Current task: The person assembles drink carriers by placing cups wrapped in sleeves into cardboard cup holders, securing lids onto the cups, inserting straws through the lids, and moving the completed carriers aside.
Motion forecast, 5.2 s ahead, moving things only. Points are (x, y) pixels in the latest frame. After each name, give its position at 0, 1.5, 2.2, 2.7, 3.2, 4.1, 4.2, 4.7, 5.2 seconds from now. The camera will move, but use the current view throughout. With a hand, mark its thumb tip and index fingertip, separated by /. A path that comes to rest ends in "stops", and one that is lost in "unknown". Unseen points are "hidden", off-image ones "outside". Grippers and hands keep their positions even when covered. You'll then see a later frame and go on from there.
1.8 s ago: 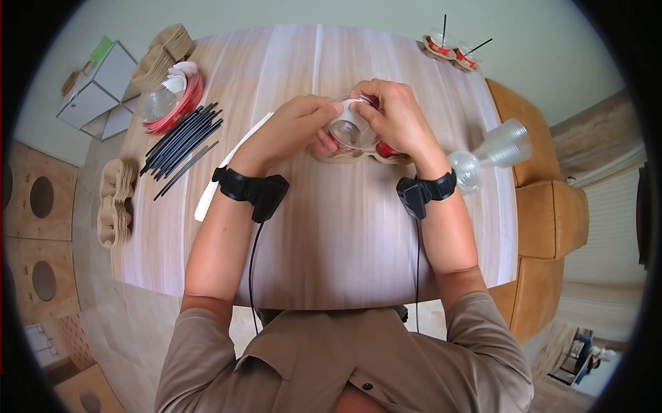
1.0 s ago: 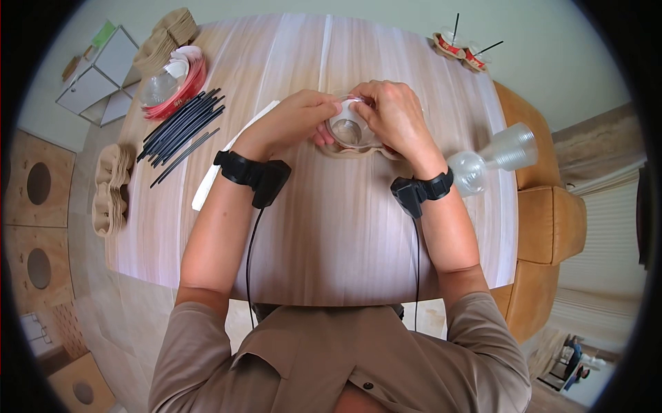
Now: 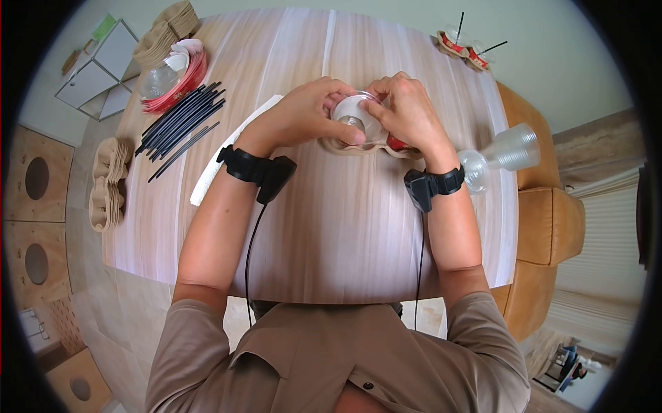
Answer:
clear plastic cup with red sleeve: (355, 121) (372, 116) stops
clear dome lid: hidden (470, 173) (470, 171) (477, 169) (480, 170) (402, 108) stops
left hand: (358, 138)/(355, 98) (380, 150)/(383, 98) (364, 128)/(365, 87) (365, 128)/(365, 86) (364, 128)/(363, 88) (372, 135)/(376, 94) (372, 134)/(376, 94) (375, 128)/(376, 92) (373, 99)/(377, 77)
right hand: (368, 102)/(372, 100) (444, 87)/(446, 76) (456, 197)/(472, 144) (468, 177)/(480, 146) (484, 166)/(485, 158) (406, 97)/(407, 90) (404, 97)/(406, 92) (407, 93)/(408, 90) (418, 90)/(417, 86)

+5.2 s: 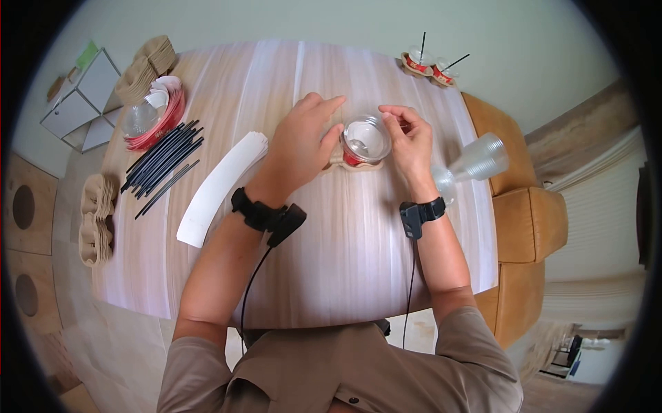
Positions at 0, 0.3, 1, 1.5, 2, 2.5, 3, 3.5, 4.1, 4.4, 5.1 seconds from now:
left hand: (339, 131)/(342, 109) (344, 134)/(339, 114) (346, 130)/(343, 120) (352, 112)/(358, 104) (342, 125)/(339, 120) (344, 126)/(342, 126) (344, 130)/(341, 126) (345, 132)/(345, 125) (349, 132)/(347, 129) (349, 132)/(349, 126) (364, 176)/(357, 124)
right hand: (382, 116)/(381, 112) (374, 123)/(376, 119) (370, 127)/(374, 116) (388, 118)/(382, 118) (384, 127)/(382, 129) (387, 128)/(385, 132) (384, 134)/(387, 138) (386, 138)/(390, 139) stops

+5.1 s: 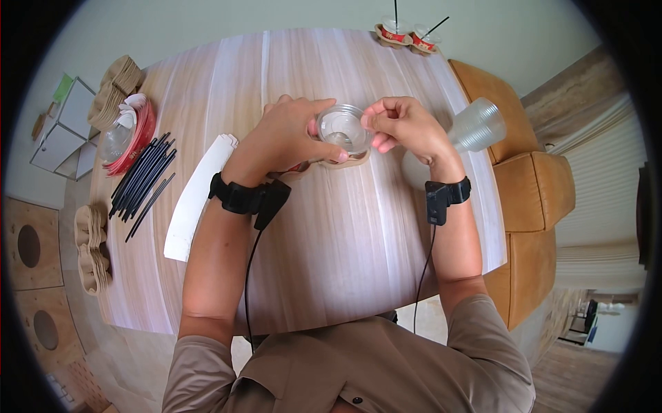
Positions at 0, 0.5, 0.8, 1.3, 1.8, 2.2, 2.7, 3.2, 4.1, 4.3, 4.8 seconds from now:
clear dome lid: (342, 128) (343, 130) (342, 128) (344, 130) (344, 129) (353, 116) stops
clear dome lid: hidden hidden hidden hidden hidden (431, 165) (428, 164) (433, 164) (329, 128) (302, 128) (303, 124)
left hand: (342, 164)/(329, 107) (344, 164)/(338, 111) (342, 162)/(330, 105) (344, 167)/(338, 112) (323, 166)/(325, 98) (291, 167)/(289, 112) (308, 158)/(300, 107) (307, 160)/(302, 104) (282, 101)/(286, 97) (279, 121)/(278, 115) (280, 119)/(283, 109)
right hand: (364, 120)/(364, 120) (359, 137)/(361, 126) (360, 137)/(362, 125) (359, 147)/(357, 129) (359, 143)/(362, 125) (431, 137)/(435, 110) (430, 195)/(431, 139) (433, 185)/(445, 142) (336, 118)/(329, 97) (312, 119)/(310, 105) (309, 115)/(322, 101)

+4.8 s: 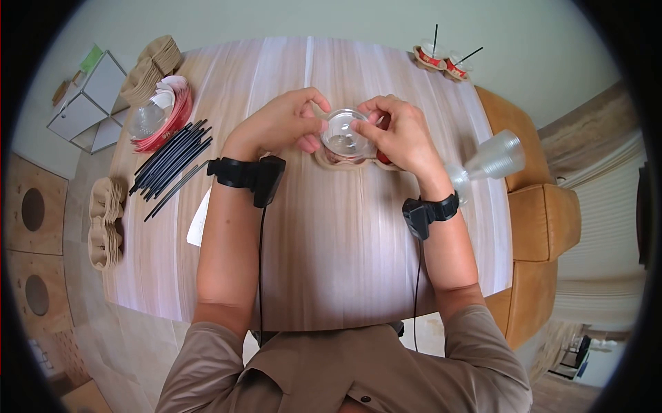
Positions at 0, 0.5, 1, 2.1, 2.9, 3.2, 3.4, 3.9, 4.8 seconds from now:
black straw: hidden hidden hidden hidden hidden hidden hidden (187, 136) (323, 83)
left hand: (326, 125)/(328, 116) (329, 122)/(332, 121) (332, 123)/(344, 114) (374, 160)/(364, 111) (200, 163)/(196, 157) (202, 169)/(200, 162) (203, 170)/(199, 164) (196, 152)/(192, 147) (302, 50)/(305, 37)
right hand: (354, 125)/(366, 115) (357, 123)/(369, 112) (372, 117)/(371, 112) (397, 165)/(392, 116) (382, 152)/(381, 110) stops

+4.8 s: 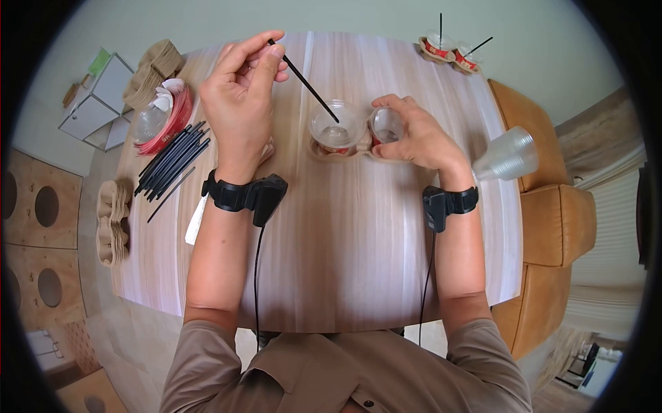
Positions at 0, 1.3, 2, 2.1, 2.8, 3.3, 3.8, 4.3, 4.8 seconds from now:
black straw: (304, 82) (328, 106) (329, 111) (328, 112) (337, 102) stops
black straw: (172, 194) (172, 194) (172, 194) (172, 194) (172, 194) (166, 191) (166, 155) (406, 79) (429, 76)
left hand: (277, 50)/(280, 35) (322, 81)/(320, 75) (326, 88)/(323, 83) (325, 88)/(322, 85) (234, 108)/(231, 107) (187, 187)/(183, 176) (183, 158)/(177, 154) (360, 48)/(364, 38) (387, 61)/(390, 53)
right hand: (379, 153)/(378, 109) (378, 152)/(376, 108) (378, 152)/(378, 108) (378, 152)/(378, 108) (379, 153)/(378, 108) (379, 150)/(375, 108) (376, 149)/(377, 104) (381, 151)/(385, 99) (402, 120)/(391, 107)

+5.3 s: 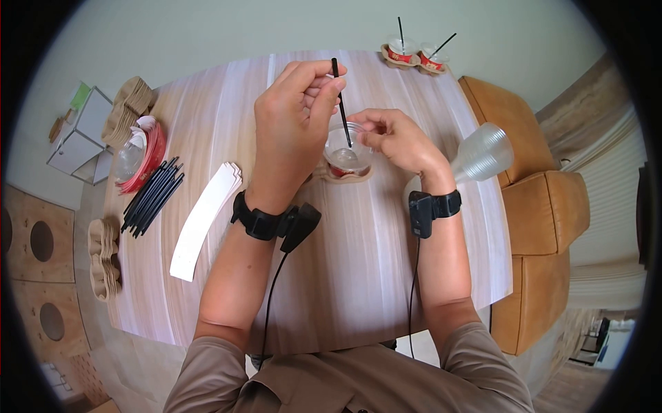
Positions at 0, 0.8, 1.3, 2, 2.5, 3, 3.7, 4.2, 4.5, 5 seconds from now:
black straw: (342, 103) (344, 116) (344, 125) (345, 131) (346, 131) (348, 134) (350, 135) (373, 128) stops
left hand: (336, 83)/(339, 70) (348, 96)/(345, 90) (346, 103)/(344, 98) (347, 110)/(345, 104) (349, 111)/(346, 106) (353, 118)/(353, 109) (356, 122)/(356, 108) (255, 140)/(248, 126) (274, 156)/(267, 141) (288, 130)/(289, 130)
right hand: (359, 140)/(349, 124) (361, 139)/(350, 125) (361, 139)/(350, 124) (359, 140)/(349, 124) (359, 140)/(348, 123) (359, 139)/(348, 125) (357, 138)/(352, 136) (361, 141)/(348, 127) (363, 140)/(349, 126) (353, 166)/(342, 167)

